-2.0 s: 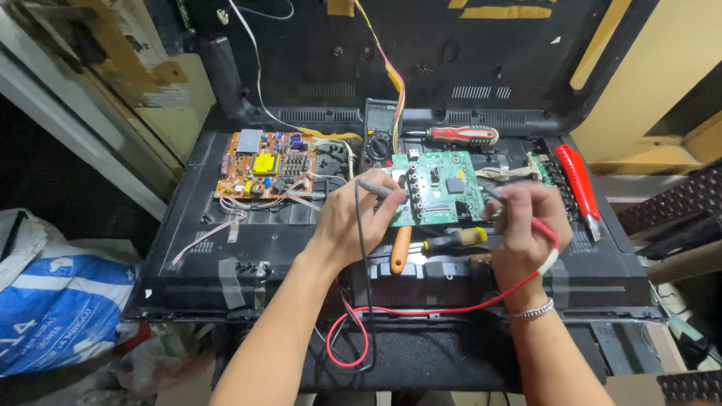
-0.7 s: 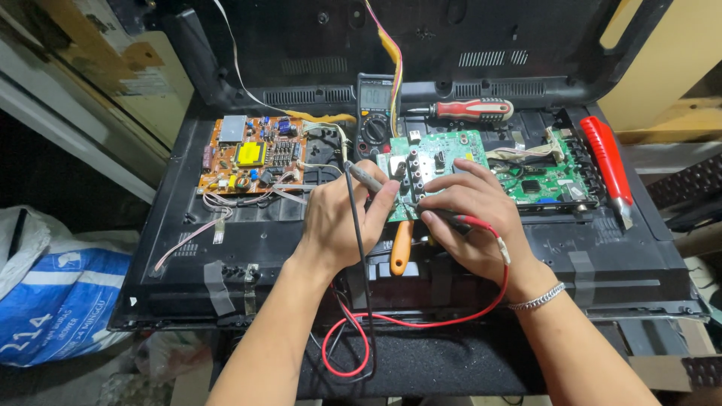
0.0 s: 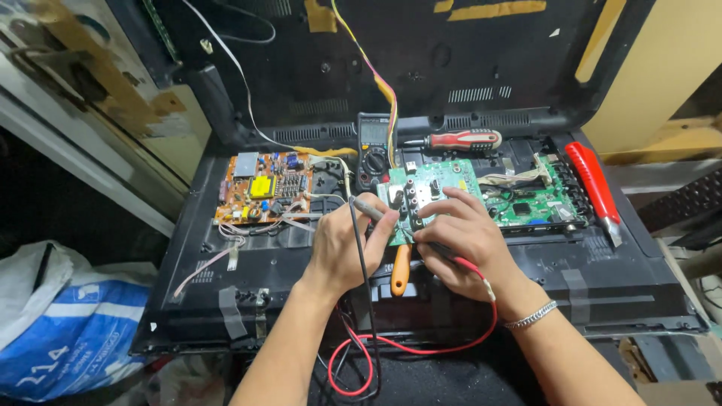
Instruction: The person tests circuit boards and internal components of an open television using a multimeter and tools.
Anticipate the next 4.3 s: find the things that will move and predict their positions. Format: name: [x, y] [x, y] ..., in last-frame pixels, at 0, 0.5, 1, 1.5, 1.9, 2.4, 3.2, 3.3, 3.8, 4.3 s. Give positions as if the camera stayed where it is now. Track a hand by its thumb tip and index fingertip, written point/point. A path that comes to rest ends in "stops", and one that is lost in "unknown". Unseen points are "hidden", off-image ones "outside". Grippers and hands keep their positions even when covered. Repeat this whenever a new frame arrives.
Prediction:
multimeter probe with red lead: [443, 251] [444, 265] [446, 258] [444, 253] [496, 194] [536, 186] [525, 193] stops
right hand: [422, 250]/[420, 240] [418, 260]/[422, 247] [421, 255]/[423, 246] [419, 250]/[421, 242] [493, 183]/[490, 170] [504, 189]/[500, 187] [501, 194]/[498, 198] stops

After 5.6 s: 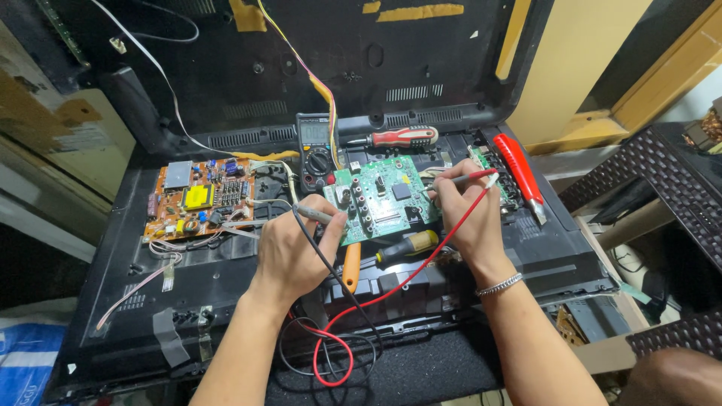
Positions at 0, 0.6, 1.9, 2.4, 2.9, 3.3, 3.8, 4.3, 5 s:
multimeter probe with red lead: [463, 179] [456, 183] [454, 179] [454, 181] [451, 179] [450, 183] [451, 184] [446, 183] [445, 187]
right hand: [442, 178]/[440, 182] [440, 183]/[437, 186] [434, 176]/[432, 177] [434, 178]/[434, 180] [429, 176]/[429, 174] [427, 179]/[427, 180] stops

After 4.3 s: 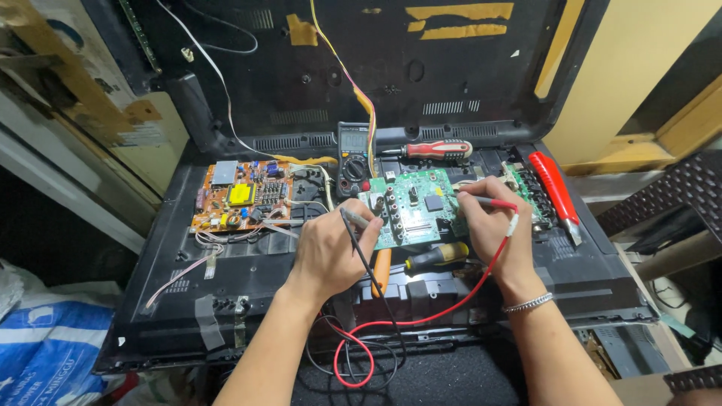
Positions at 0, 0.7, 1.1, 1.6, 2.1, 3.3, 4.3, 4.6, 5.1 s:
multimeter probe with red lead: [483, 200] [482, 204] [483, 204] [487, 203] [485, 203] [486, 207] [485, 207] [488, 205] [466, 224]
right hand: [463, 195]/[463, 190] [463, 197]/[465, 194] [466, 200]/[463, 200] [469, 202]/[465, 206] [465, 203]/[457, 206] [467, 206]/[458, 210] [465, 205]/[457, 210] [468, 200]/[461, 206] [449, 229]/[446, 216]

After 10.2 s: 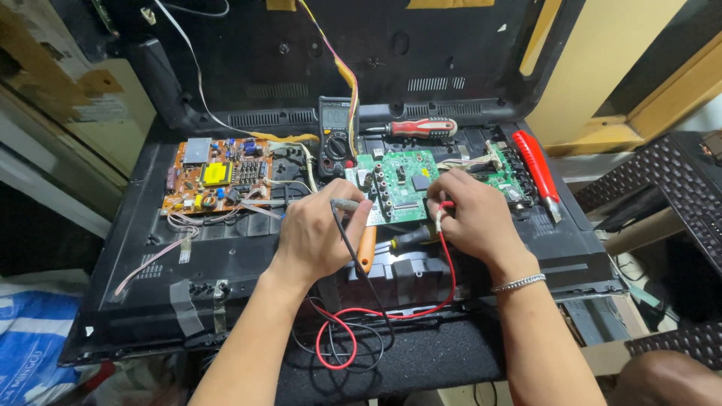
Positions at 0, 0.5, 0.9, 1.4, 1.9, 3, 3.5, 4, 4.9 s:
multimeter probe with red lead: [443, 204] [446, 201] [443, 200] [482, 172] [472, 193] [485, 195] stops
right hand: [428, 201]/[435, 195] [428, 201]/[434, 196] [425, 201]/[442, 200] [501, 151]/[463, 157] [447, 180]/[443, 171] [462, 192]/[458, 197] stops

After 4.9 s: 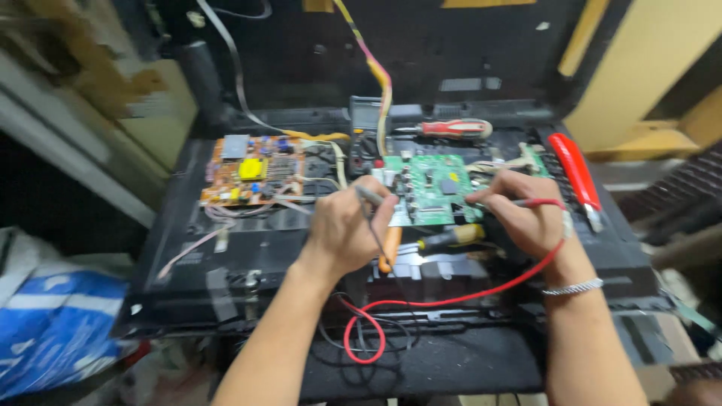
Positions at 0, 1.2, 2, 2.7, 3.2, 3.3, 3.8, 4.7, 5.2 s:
grey multimeter probe with black lead: [370, 196] [374, 188] [371, 191] [375, 193] [383, 189] stops
multimeter probe with red lead: [513, 203] [519, 202] [504, 211] [455, 233] [455, 238] [455, 238] [456, 235] [465, 233] [465, 229]
right hand: [490, 199]/[486, 203] [492, 198]/[492, 208] [483, 194]/[479, 193] [430, 232]/[425, 221] [433, 235]/[429, 223] [433, 235]/[429, 224] [438, 232]/[431, 221] [442, 232]/[435, 223] [445, 229]/[436, 222]

